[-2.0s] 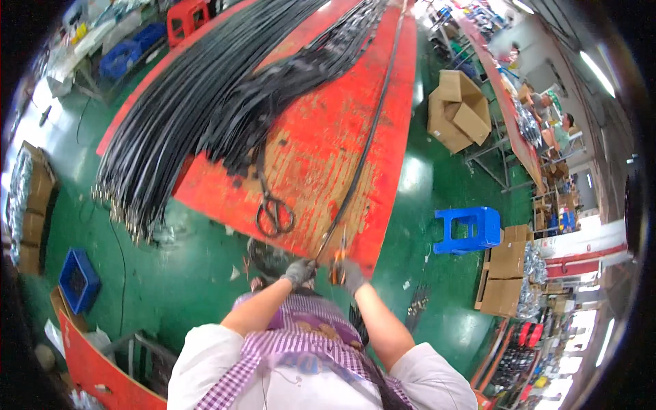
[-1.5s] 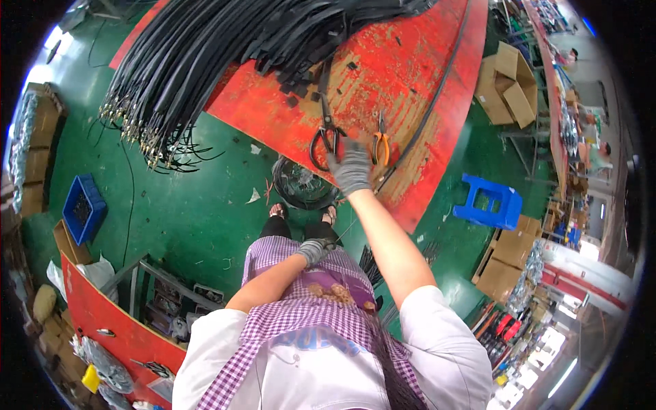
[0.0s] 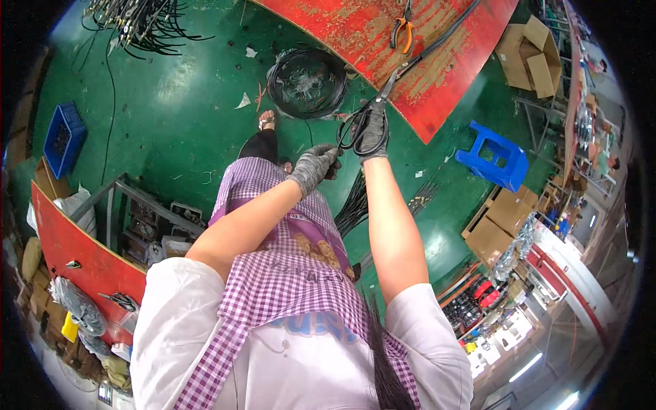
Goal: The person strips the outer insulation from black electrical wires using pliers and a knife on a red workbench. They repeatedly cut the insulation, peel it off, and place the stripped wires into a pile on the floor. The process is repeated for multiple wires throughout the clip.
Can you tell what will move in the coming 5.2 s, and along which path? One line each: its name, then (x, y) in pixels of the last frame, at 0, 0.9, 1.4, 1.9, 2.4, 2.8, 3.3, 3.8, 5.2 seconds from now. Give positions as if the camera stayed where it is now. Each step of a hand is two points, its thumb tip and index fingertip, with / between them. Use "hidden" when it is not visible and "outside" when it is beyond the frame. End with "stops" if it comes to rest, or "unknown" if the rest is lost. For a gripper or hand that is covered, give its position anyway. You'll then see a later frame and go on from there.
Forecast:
large black scissors: (373, 113) (375, 107) (374, 107) (374, 109) (374, 111) (377, 183) (355, 157) (364, 23) (366, 26)
black sleeved cable assembly: (446, 36) (443, 39) (429, 47) (421, 55) (426, 52) (428, 49) (437, 42) (492, 14) (528, 19)
thin black wire: (311, 138) (314, 129) (318, 128) (312, 130) (317, 130) (340, 131) (326, 136) hidden hidden
left hand: (338, 151)/(342, 152) (340, 141)/(342, 141) (332, 144)/(333, 140) (336, 142)/(341, 144) (333, 142)/(339, 146) (332, 139)/(338, 144) (325, 151)/(328, 144) (306, 130)/(305, 125) (462, 38)/(457, 42)
right hand: (383, 103)/(364, 107) (386, 95)/(367, 96) (386, 94)/(364, 93) (385, 96)/(367, 96) (378, 96)/(367, 99) (373, 185)/(377, 179) (357, 169)/(362, 161) (360, 32)/(373, 26) (380, 135)/(371, 131)

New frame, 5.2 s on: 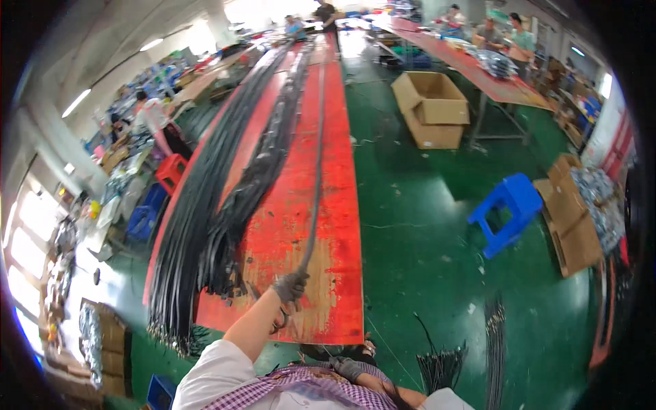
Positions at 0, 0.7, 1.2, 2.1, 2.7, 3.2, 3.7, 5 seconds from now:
black sleeved cable assembly: (318, 184) (107, 228) (147, 279) (146, 269) (136, 268) hidden hidden hidden
thin black wire: hidden (273, 365) (254, 363) (272, 362) (274, 361) hidden hidden outside
left hand: (304, 273)/(307, 276) (73, 230)/(79, 230) (145, 313)/(147, 318) (148, 316)/(153, 315) (134, 312)/(139, 315) (183, 348)/(185, 347) (182, 354)/(185, 353) (183, 346)/(186, 346)
right hand: (331, 361)/(330, 361) (272, 366)/(276, 370) (252, 367)/(260, 370) (271, 368)/(277, 372) (274, 372)/(275, 369) (278, 372)/(280, 366) (256, 369)/(262, 369) outside

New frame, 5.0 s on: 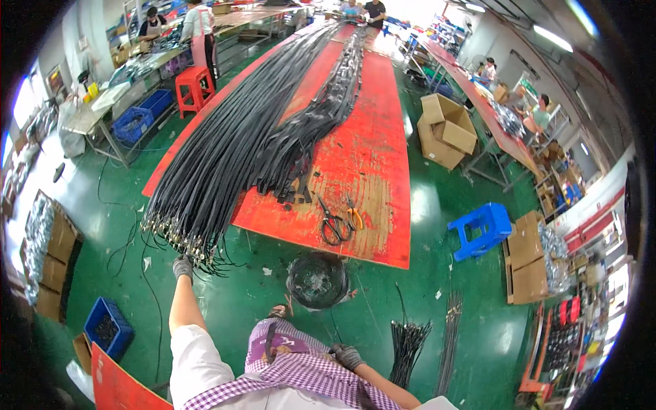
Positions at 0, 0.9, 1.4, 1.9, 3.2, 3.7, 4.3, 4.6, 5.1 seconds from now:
flat black sleeve strip: hidden hidden hidden (345, 113) (383, 98) (373, 126) (378, 145) stops
thin black wire: (336, 338) (282, 234) hidden hidden (265, 209) (262, 209) (313, 244) (345, 266) (408, 304)
left hand: (184, 254)/(183, 256) (283, 232)/(287, 231) (261, 215)/(255, 213) (261, 221)/(259, 221) (264, 212)/(260, 212) (265, 213)/(260, 212) (265, 208)/(261, 209) (294, 234)/(296, 233) (405, 312)/(404, 314)
right hand: (331, 349)/(330, 351) (287, 271)/(284, 264) (342, 166)/(340, 171) (336, 121)/(339, 127) (383, 136)/(385, 138) (376, 192)/(380, 196) (370, 226)/(379, 216) (353, 272)/(361, 257) (369, 336)/(370, 326)

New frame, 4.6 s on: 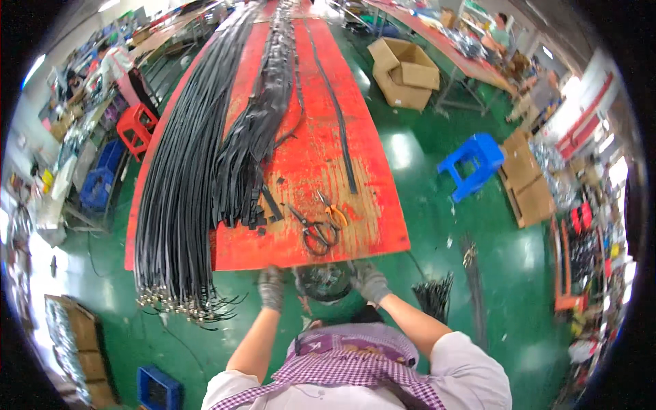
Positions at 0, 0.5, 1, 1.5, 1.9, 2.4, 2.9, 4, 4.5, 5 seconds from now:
black cable with ring terminal: hidden hidden hidden hidden (445, 292) (448, 277) (435, 287) (475, 268) (485, 288) (505, 333)
thin cable with brass fitting: hidden hidden hidden hidden hidden hidden hidden (493, 261) (546, 230) (515, 324)
thin black wire: (341, 283) (419, 305) (428, 305) (446, 293) (447, 291) (445, 282) (436, 282) (475, 264) (486, 271) (515, 291)
left hand: (277, 267)/(279, 264) (418, 313)/(418, 314) (430, 309)/(425, 306) (447, 294)/(443, 293) (450, 285)/(445, 287) (452, 267)/(450, 263) (444, 264)/(446, 258) (474, 236)/(471, 236) (511, 169)/(504, 162) (526, 290)/(526, 278)
right hand: (352, 279)/(356, 260) (388, 346)/(387, 333) (428, 384)/(426, 386) (453, 332)/(452, 335) (448, 300)/(449, 301) (445, 293)/(445, 288) (443, 285)/(442, 282) (498, 276)/(497, 272) (546, 259)/(544, 253) (516, 344)/(514, 339)

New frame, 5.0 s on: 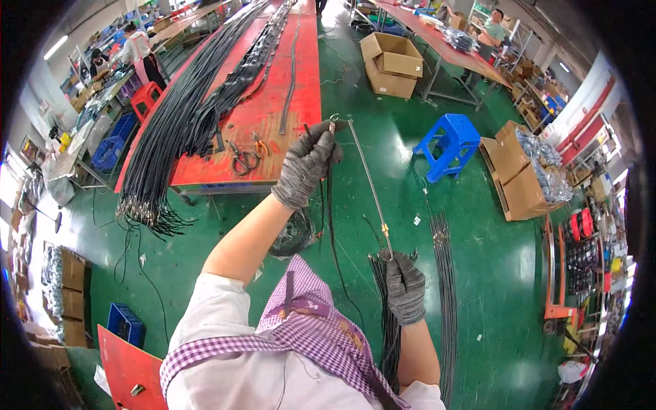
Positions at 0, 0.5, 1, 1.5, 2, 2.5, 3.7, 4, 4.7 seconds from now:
black cable with ring terminal: (330, 205) (296, 195) (303, 191) (332, 242) (352, 261) (389, 248) (349, 306) (303, 270) (265, 204)
thin cable with brass fitting: (385, 231) (356, 216) (355, 212) (379, 193) (393, 208) (430, 197) (411, 213) (337, 176) (281, 156)
thin black wire: (306, 129) (278, 116) (286, 113) (307, 245) (339, 229) (376, 209) hidden hidden hidden
left hand: (331, 134)/(341, 130) (302, 121)/(311, 112) (310, 119)/(321, 111) (364, 199)/(377, 191) (378, 224)/(391, 209) (364, 229)/(378, 203) (387, 238)/(398, 246) (327, 194)/(336, 195) (281, 169)/(285, 171)
right hand: (393, 265)/(389, 256) (365, 255)/(361, 245) (363, 251)/(361, 240) (376, 213)/(374, 211) (388, 220)/(391, 205) (418, 209)/(417, 200) (401, 228)/(391, 216) (333, 190)/(329, 177) (274, 152)/(276, 155)

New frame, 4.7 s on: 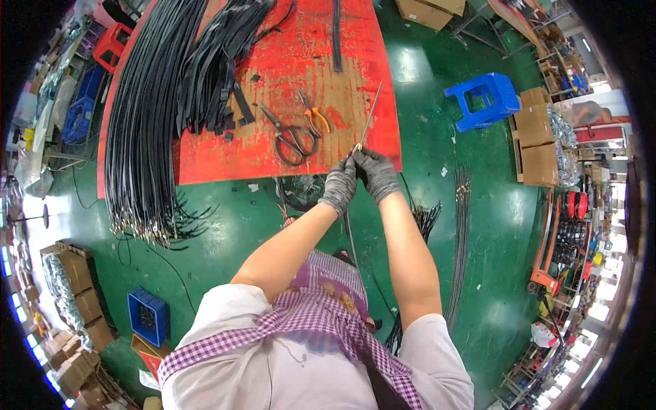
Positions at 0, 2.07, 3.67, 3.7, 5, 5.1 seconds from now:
orange-handled pliers: (314, 115) (314, 115) (303, 116) (303, 114) (282, 121) (282, 121)
thin cable with brass fitting: (359, 148) (317, 176) hidden hidden (324, 181) (323, 181)
left hand: (355, 163)/(357, 162) (315, 181)/(315, 181) (333, 213)/(336, 209) (335, 211)/(338, 207) (329, 188)/(338, 190) (328, 189)/(336, 191)
right hand: (361, 154)/(357, 151) (389, 221)/(391, 220) (300, 143)/(308, 126) (301, 141)/(308, 124) (344, 238)/(341, 226) (342, 240)/(339, 228)

